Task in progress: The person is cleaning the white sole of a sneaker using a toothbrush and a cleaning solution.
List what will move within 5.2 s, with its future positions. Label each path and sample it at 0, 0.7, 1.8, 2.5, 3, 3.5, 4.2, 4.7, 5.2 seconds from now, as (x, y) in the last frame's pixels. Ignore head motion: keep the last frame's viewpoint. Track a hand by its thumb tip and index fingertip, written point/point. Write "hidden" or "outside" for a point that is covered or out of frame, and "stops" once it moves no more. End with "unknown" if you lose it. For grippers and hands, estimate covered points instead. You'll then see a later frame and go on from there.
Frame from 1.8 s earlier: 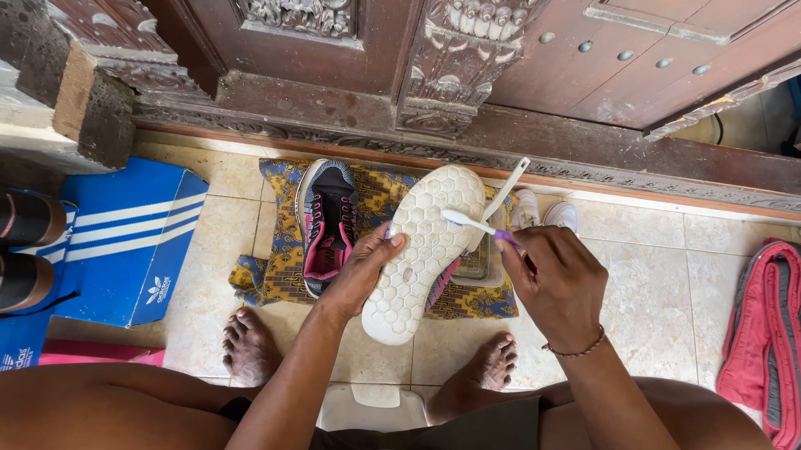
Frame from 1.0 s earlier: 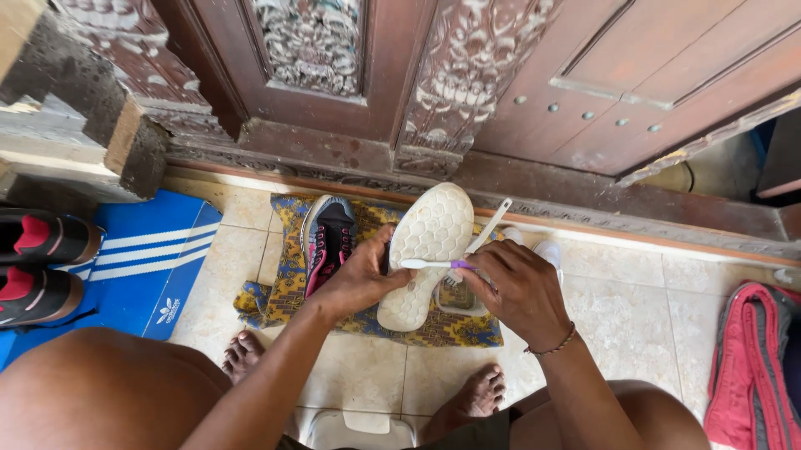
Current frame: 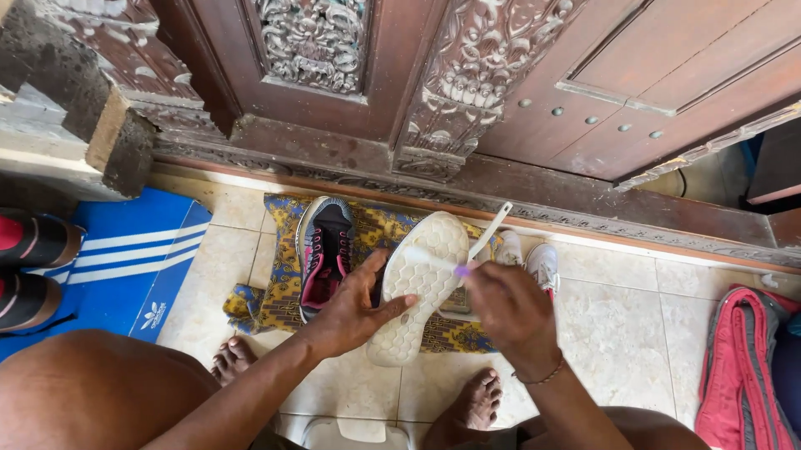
purple and pink sneaker with white sole: (418, 283) (414, 282) (409, 276) (414, 269) (413, 266) (399, 262) (382, 278) (381, 288) (384, 309)
white and purple toothbrush: (456, 269) (433, 280) (471, 260) (486, 261) (453, 290) (489, 285) (484, 301) (501, 276) (470, 273)
left hand: (415, 297)/(408, 254) (415, 299)/(404, 246) (407, 305)/(398, 252) (411, 297)/(411, 245) (402, 296)/(407, 248) (394, 285)/(389, 237) (381, 257)/(374, 232) (370, 260)/(370, 216) (373, 275)/(385, 235)
right hand: (462, 274)/(467, 269) (452, 283)/(449, 283) (481, 270)/(486, 265) (497, 266)/(505, 269) (469, 292)/(471, 294) (504, 297)/(502, 292) (506, 310)/(496, 300) (523, 291)/(513, 280) (487, 285)/(479, 269)

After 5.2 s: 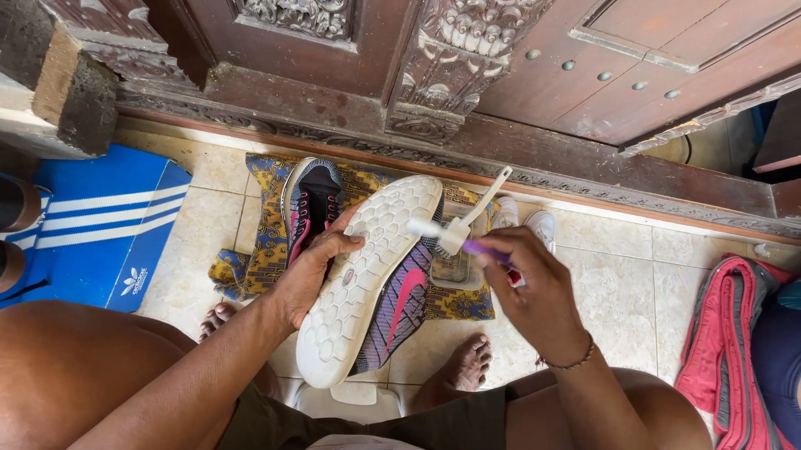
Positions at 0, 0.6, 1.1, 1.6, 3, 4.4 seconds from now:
purple and pink sneaker with white sole: (373, 280) (368, 290) (366, 284) (368, 280) (365, 272) (357, 281)
white and purple toothbrush: (466, 244) (460, 251) (438, 260) (411, 301) (408, 272) (474, 202)
right hand: (484, 256)/(477, 240) (477, 261)/(467, 247) (453, 271)/(450, 257) (428, 298)/(426, 296) (433, 268)/(418, 270) (490, 216)/(484, 206)

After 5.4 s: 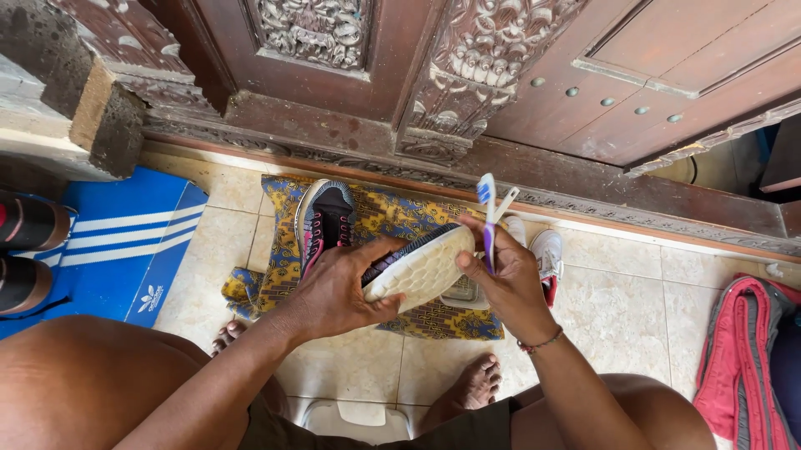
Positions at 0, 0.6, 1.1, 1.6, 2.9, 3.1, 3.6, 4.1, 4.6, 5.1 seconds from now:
purple and pink sneaker with white sole: (413, 269) (415, 243) (425, 217) (427, 239) (413, 216) (419, 220) (409, 220) (404, 219) (412, 222) (425, 218)
white and purple toothbrush: (489, 225) (548, 219) (565, 211) (561, 212) (492, 242) (433, 274) (487, 243) (532, 219) (475, 254) (438, 275)
left hand: (397, 301)/(411, 245) (401, 281)/(362, 190) (381, 263)/(340, 165) (394, 288)/(369, 225) (388, 258)/(355, 212) (393, 262)/(362, 214) (381, 261)/(346, 215) (379, 267)/(338, 219) (390, 267)/(353, 217) (402, 269)/(384, 208)
right hand: (460, 256)/(465, 223) (521, 242)/(517, 223) (538, 230)/(536, 212) (529, 229)/(529, 208) (500, 254)/(497, 236) (447, 280)/(435, 270) (494, 250)/(490, 244) (535, 235)/(534, 220) (482, 259)/(474, 255) (446, 283)/(451, 292)

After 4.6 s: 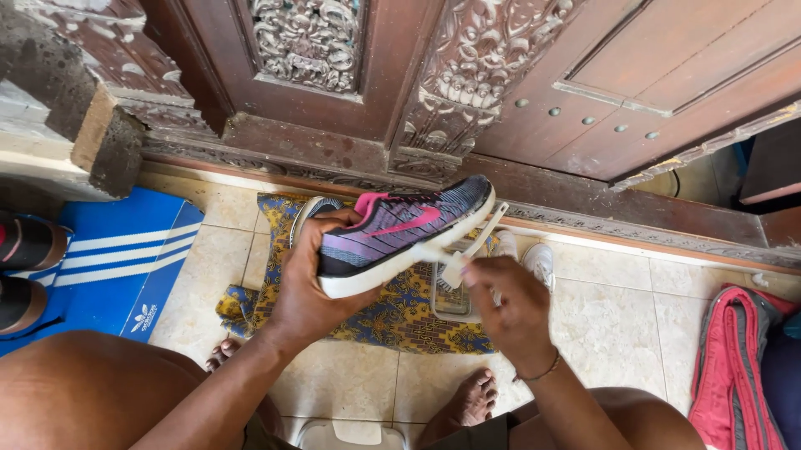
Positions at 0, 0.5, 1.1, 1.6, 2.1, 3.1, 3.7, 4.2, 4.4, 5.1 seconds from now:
white and purple toothbrush: (464, 265) (429, 286) (424, 288) (466, 264) (505, 244) (535, 213) (460, 268) (442, 277) (465, 261) (434, 280)
left hand: (383, 279)/(347, 231) (395, 281)/(377, 222) (394, 283)/(356, 228) (380, 280)/(341, 225) (380, 288)/(343, 233) (373, 292)/(334, 232) (382, 276)/(342, 226) (397, 279)/(370, 231) (389, 281)/(358, 230) (389, 281)/(352, 228)
right hand: (472, 271)/(463, 266) (437, 293)/(442, 302) (431, 293)/(435, 297) (478, 270)/(475, 277) (509, 254)/(512, 250) (537, 228)/(539, 208) (469, 276)/(458, 268) (454, 285)/(445, 281) (474, 270)/(468, 259) (445, 289)/(440, 279)

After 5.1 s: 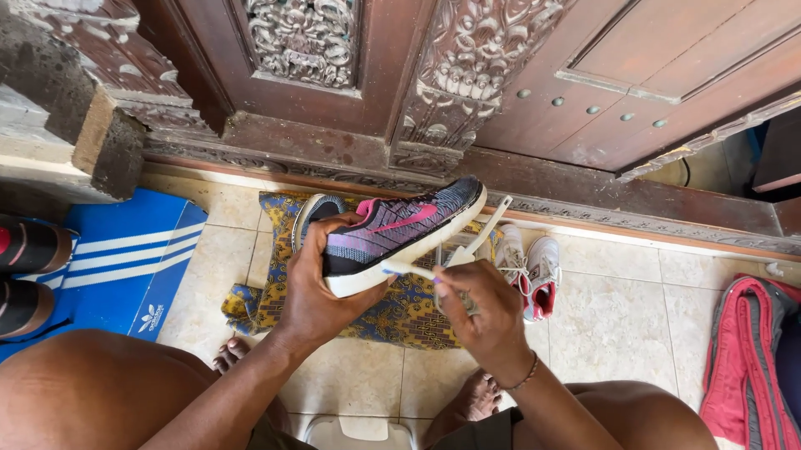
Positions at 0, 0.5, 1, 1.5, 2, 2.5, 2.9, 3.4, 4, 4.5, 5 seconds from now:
white and purple toothbrush: (436, 278) (457, 268) (503, 241) (532, 222) (422, 293) (397, 307) (413, 297) (418, 297) (420, 300) (476, 260) (447, 270)
left hand: (389, 279)/(351, 227) (382, 278)/(345, 231) (382, 283)/(342, 233) (381, 287)/(335, 234) (392, 283)/(363, 217) (404, 285)/(375, 224) (391, 279)/(364, 220) (392, 277)/(367, 223) (395, 282)/(353, 218) (387, 278)/(351, 231) (384, 272)/(353, 233)
right hand: (446, 286)/(441, 276) (467, 274)/(460, 266) (509, 252)/(507, 240) (534, 234)/(533, 223) (431, 300)/(428, 293) (403, 306)/(403, 300) (420, 301)/(424, 309) (423, 297)/(427, 296) (425, 308)/(431, 308) (478, 272)/(483, 266) (450, 279)/(453, 272)

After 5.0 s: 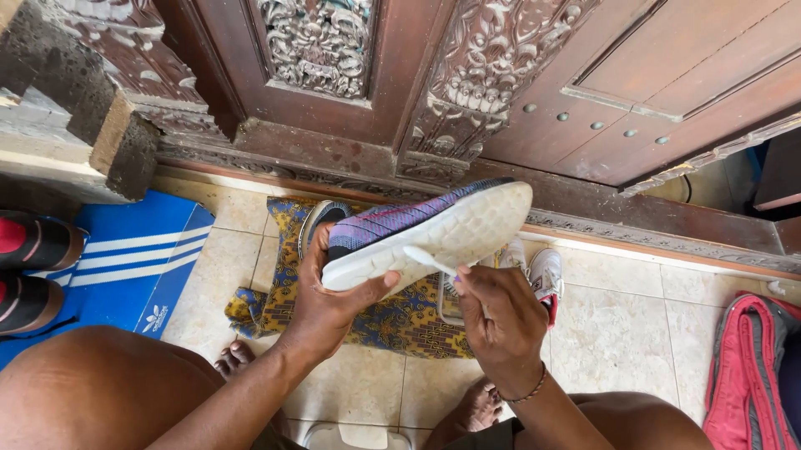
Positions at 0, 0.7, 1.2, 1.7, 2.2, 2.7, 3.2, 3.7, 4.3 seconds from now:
purple and pink sneaker with white sole: (425, 235) (418, 224) (424, 231) (378, 256) (368, 284) (373, 283) (376, 283) (373, 278) (381, 280)
white and purple toothbrush: (456, 274) (450, 267) (422, 275) (398, 286) (408, 284) (402, 285) (400, 291) (402, 298) (409, 293)
left hand: (393, 274)/(363, 235) (380, 265)/(348, 229) (387, 273)/(351, 243) (358, 283)/(328, 268) (359, 293)/(335, 296) (361, 304)/(342, 308) (357, 301)/(342, 307) (355, 299)/(341, 305) (359, 301)/(349, 300)
right hand: (457, 283)/(461, 276) (452, 277)/(457, 268) (425, 283)/(432, 274) (417, 300)/(400, 281) (418, 294)/(411, 282) (411, 292)/(403, 281) (413, 296)/(402, 284) (410, 305)/(402, 296) (420, 301)/(413, 300)

